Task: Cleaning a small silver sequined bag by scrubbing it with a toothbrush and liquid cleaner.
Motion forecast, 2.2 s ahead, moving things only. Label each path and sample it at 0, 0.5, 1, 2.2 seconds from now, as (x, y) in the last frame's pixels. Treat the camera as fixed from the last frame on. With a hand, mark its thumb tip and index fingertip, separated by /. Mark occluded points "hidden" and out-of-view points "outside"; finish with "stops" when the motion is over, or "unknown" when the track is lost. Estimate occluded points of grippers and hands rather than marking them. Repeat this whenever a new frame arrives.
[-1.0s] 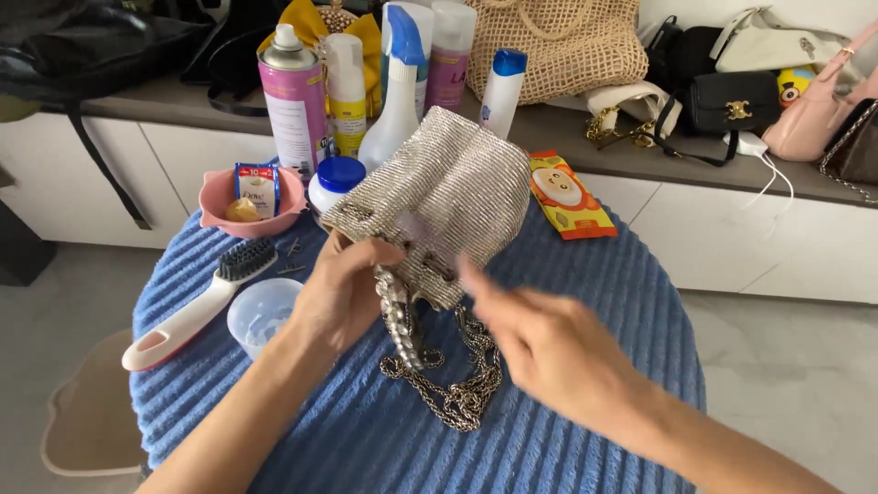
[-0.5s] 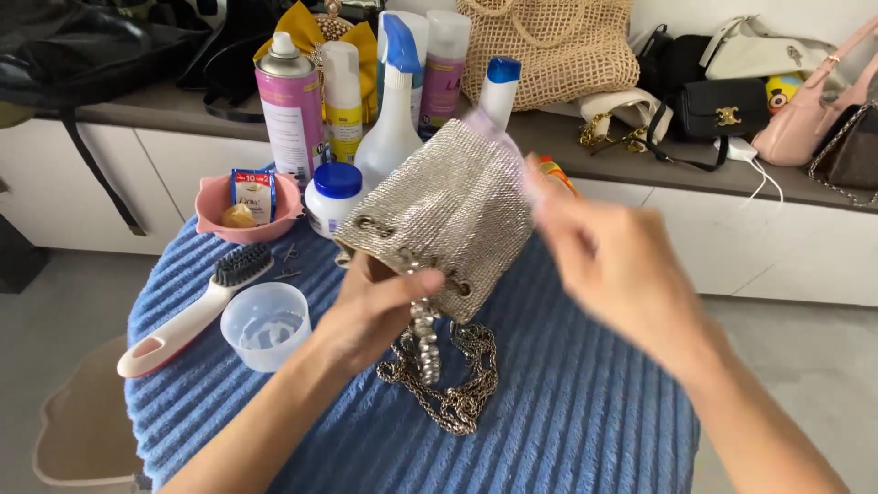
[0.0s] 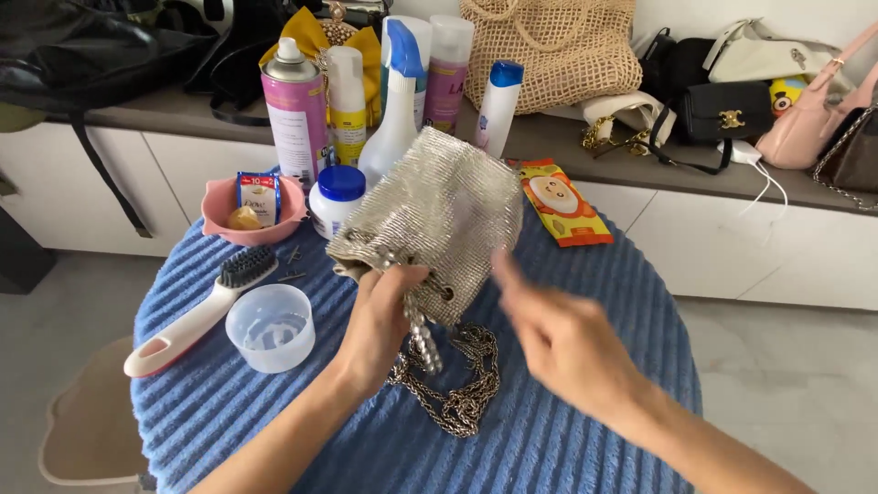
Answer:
small silver sequined bag with chain strap: (435, 222) (423, 215) (424, 214) (466, 200)
light purple toothbrush: (487, 244) (454, 319) (507, 168) (619, 176)
left hand: (420, 268)/(437, 264) (384, 263)/(390, 295) (388, 259)/(398, 286) (476, 227)/(478, 228)
right hand: (522, 309)/(505, 247) (503, 342)/(465, 296) (532, 244)/(500, 193) (630, 233)/(625, 187)

